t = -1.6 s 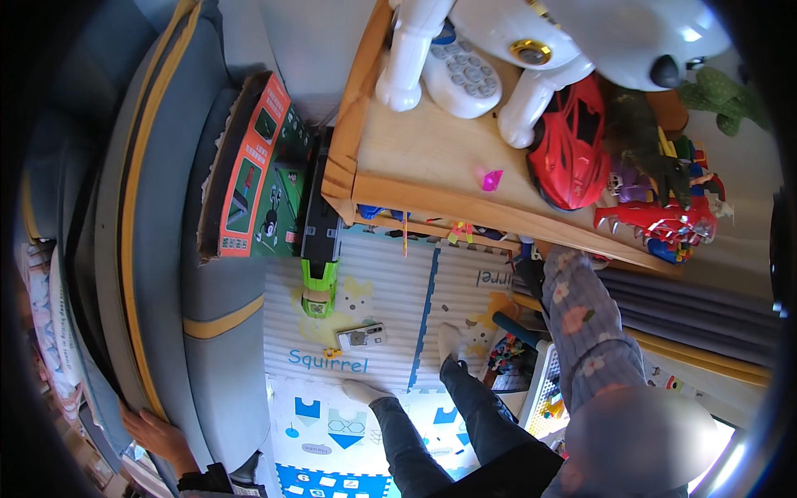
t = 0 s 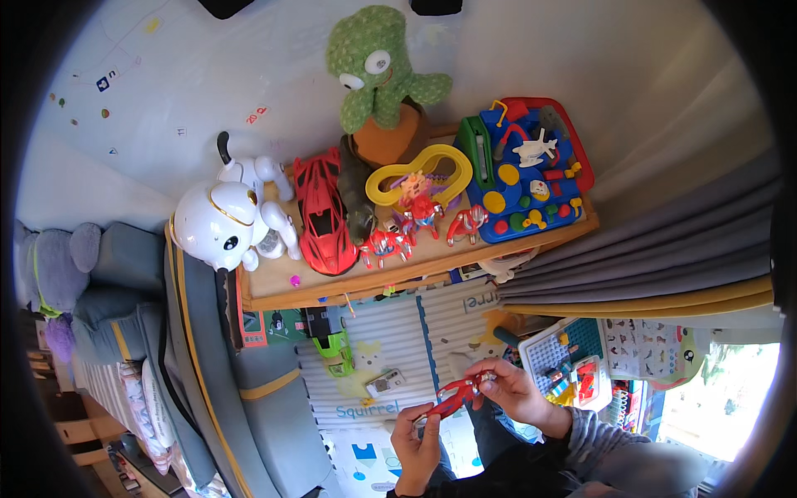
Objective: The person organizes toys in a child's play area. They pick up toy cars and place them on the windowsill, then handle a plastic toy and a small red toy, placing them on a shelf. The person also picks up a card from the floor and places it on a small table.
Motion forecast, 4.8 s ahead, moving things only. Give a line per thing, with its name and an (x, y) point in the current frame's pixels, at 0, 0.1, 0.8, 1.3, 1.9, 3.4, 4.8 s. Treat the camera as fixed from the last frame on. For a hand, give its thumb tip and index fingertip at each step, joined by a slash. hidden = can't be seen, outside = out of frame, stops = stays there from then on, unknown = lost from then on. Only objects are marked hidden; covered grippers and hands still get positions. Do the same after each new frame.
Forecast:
red and silver action figure: (456, 396) (457, 395) (441, 434) (444, 436) (435, 443) (433, 443) (234, 299)
green plush cactus in a brown pot: (381, 85) (381, 85) (381, 85) (392, 95) (394, 76) (405, 78) (415, 76)
left hand: (433, 416)/(426, 408) (435, 414)/(428, 406) (449, 439)/(445, 433) (452, 445)/(445, 434) (441, 454)/(435, 445) (438, 453)/(434, 448) (418, 461)/(419, 453)
right hand: (477, 390)/(467, 373) (482, 384)/(470, 369) (486, 159)/(477, 142) (397, 62)/(379, 61) (396, 132)/(380, 134) (408, 152)/(400, 150) (244, 307)/(232, 290)

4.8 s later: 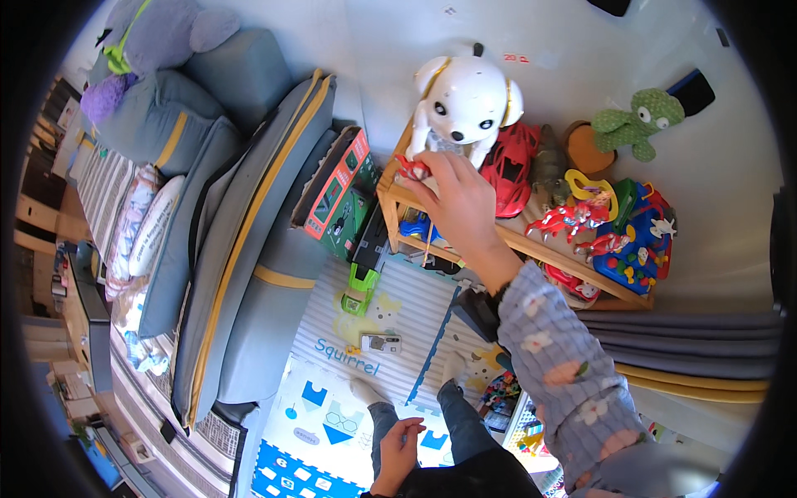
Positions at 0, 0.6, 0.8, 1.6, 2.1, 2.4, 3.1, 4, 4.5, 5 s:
red and silver action figure: (411, 168) (412, 149) (413, 151) (409, 160) (409, 160) (409, 160) hidden hidden hidden hidden
small yellow toy piece: (352, 349) (352, 349) (352, 349) (352, 349) (352, 349) (352, 349) (352, 352) (475, 357) hidden hidden
left hand: (414, 427)/(419, 420) (385, 432)/(391, 427) (382, 433)/(389, 428) (397, 451)/(405, 446) (360, 454)/(366, 449) (365, 460)/(369, 455) (328, 451)/(334, 453) (358, 454)/(363, 458) (365, 461)/(369, 463) (369, 464)/(371, 465)
right hand: (409, 183)/(421, 159) (414, 161)/(419, 121) (419, 167)/(419, 127) (464, 420)/(457, 413) (447, 462)/(446, 448) (444, 439)/(443, 430) (347, 364)/(343, 360) (474, 364)/(478, 358) (451, 349)/(457, 349) (500, 404)/(505, 400)

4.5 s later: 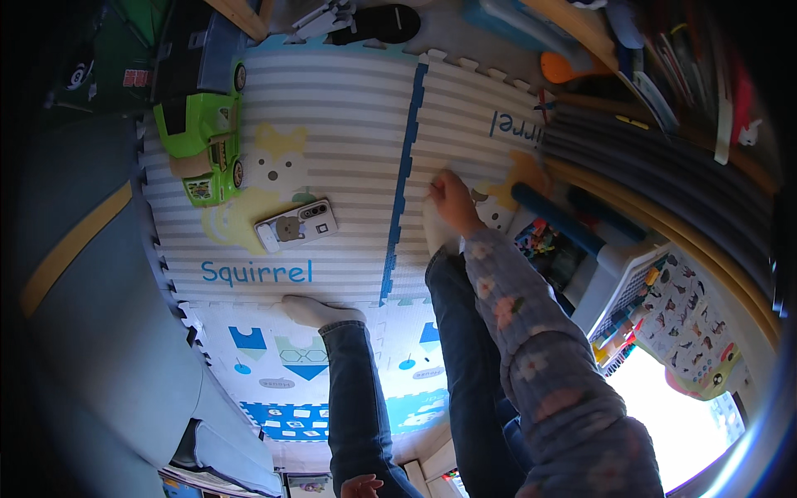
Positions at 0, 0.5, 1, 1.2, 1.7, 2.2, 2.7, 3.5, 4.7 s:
smartphone in a white case: (296, 225) (296, 225) (296, 225) (296, 225) (364, 251) outside outside (171, 454) hidden
left hand: (369, 486)/(376, 478) (375, 473)/(377, 464) (385, 473)/(392, 466) (370, 481)/(379, 474) (364, 484)/(369, 477) outside outside outside outside
right hand: (429, 189)/(438, 186) (520, 260)/(526, 253) (472, 237)/(468, 220) (353, 229)/(336, 189) (381, 272)/(391, 250) outside/(471, 473) outside (182, 456)/(148, 435) (291, 495)/(282, 491)

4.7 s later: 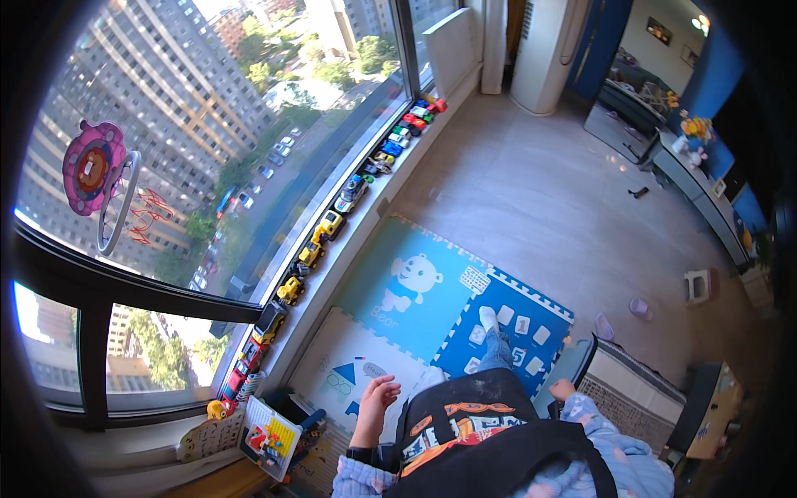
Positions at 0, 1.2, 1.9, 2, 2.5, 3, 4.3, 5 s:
white card with small pictures: (474, 280) (467, 280) (374, 434) (364, 471) outside outside (440, 407) (431, 411)
short blue marker: (359, 359) (359, 359) (359, 359) (359, 359) hidden hidden (360, 354) (384, 389)
left hand: (384, 384)/(391, 378) (470, 401)/(475, 401) (385, 432)/(380, 422) (363, 465)/(369, 451) outside outside (446, 407)/(445, 408) (440, 409)/(438, 410)
right hand: (549, 388)/(551, 393) (475, 283)/(478, 285) (387, 422)/(387, 419) (360, 444)/(362, 441) (309, 492)/(304, 495) (286, 494)/(289, 493) (367, 351)/(364, 342) (392, 381)/(393, 378)

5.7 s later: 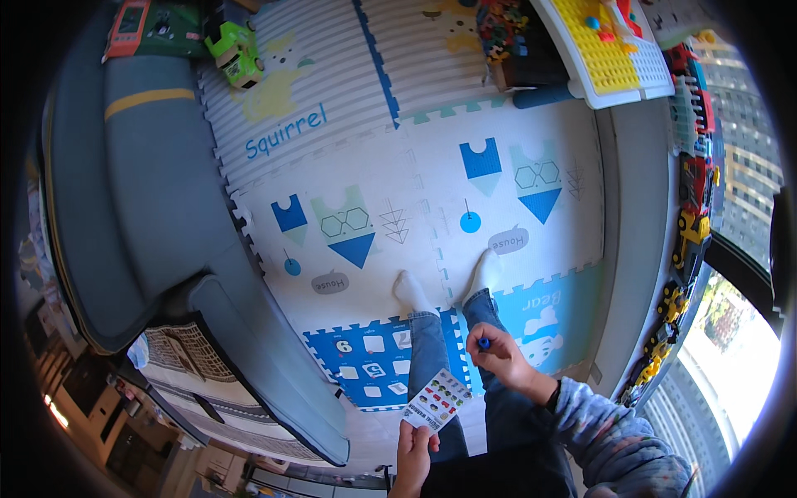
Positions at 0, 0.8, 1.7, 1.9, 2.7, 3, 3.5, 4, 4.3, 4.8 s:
white card with small pictures: (437, 402) (538, 156) (629, 17) (628, 8) (652, 11) outside outside outside outside outside
short blue marker: (483, 344) (566, 196) (636, 84) (623, 69) (653, 50) (625, 44) (630, 37) (636, 37) (639, 37) (627, 39)
left hand: (425, 426)/(425, 415) (370, 427)/(382, 413) (490, 363)/(508, 376) (497, 368)/(513, 377) (489, 368)/(512, 369) (489, 365)/(510, 365) (500, 358)/(518, 363) (511, 350)/(529, 365) (520, 350)/(540, 364) (507, 360)/(523, 370)
right hand: (478, 357)/(471, 348) (558, 162)/(546, 171) (640, 41)/(645, 53) (627, 39)/(634, 35) (654, 15)/(659, 19) (632, 13)/(640, 15) (634, 8)/(635, 6) (625, 9)/(632, 5) outside/(641, 14) (644, 26)/(644, 26)

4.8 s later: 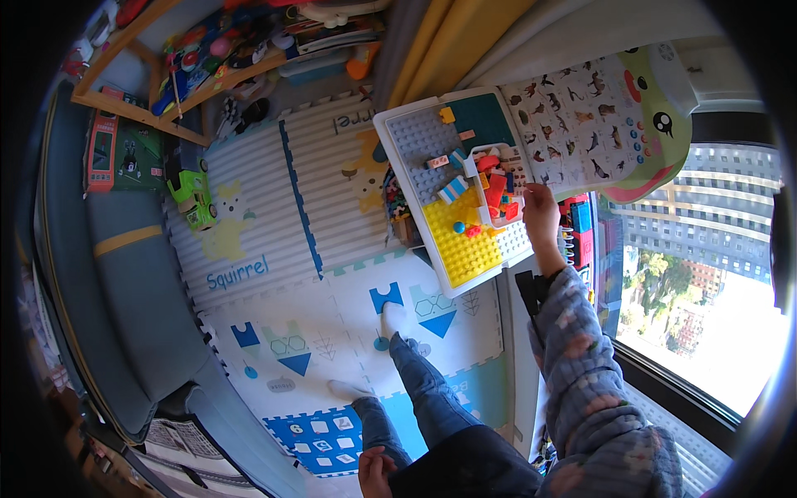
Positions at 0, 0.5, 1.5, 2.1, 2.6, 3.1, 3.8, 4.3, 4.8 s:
short blue marker: (522, 179) (512, 179) (400, 254) (259, 78) hidden hidden hidden hidden hidden
left hand: (376, 455)/(386, 460) (374, 459)/(385, 461) (326, 427)/(334, 418) (249, 383)/(264, 378) (273, 375)/(283, 368) (375, 420)/(373, 409) (458, 434)/(452, 427) (516, 438)/(509, 429) outside
right hand: (525, 192)/(527, 188) (516, 184)/(519, 178) (418, 241)/(397, 247) (260, 62)/(254, 70) (275, 90)/(277, 92) (375, 208)/(379, 206) (305, 269)/(309, 261) (271, 292)/(280, 278) (332, 369)/(333, 352)

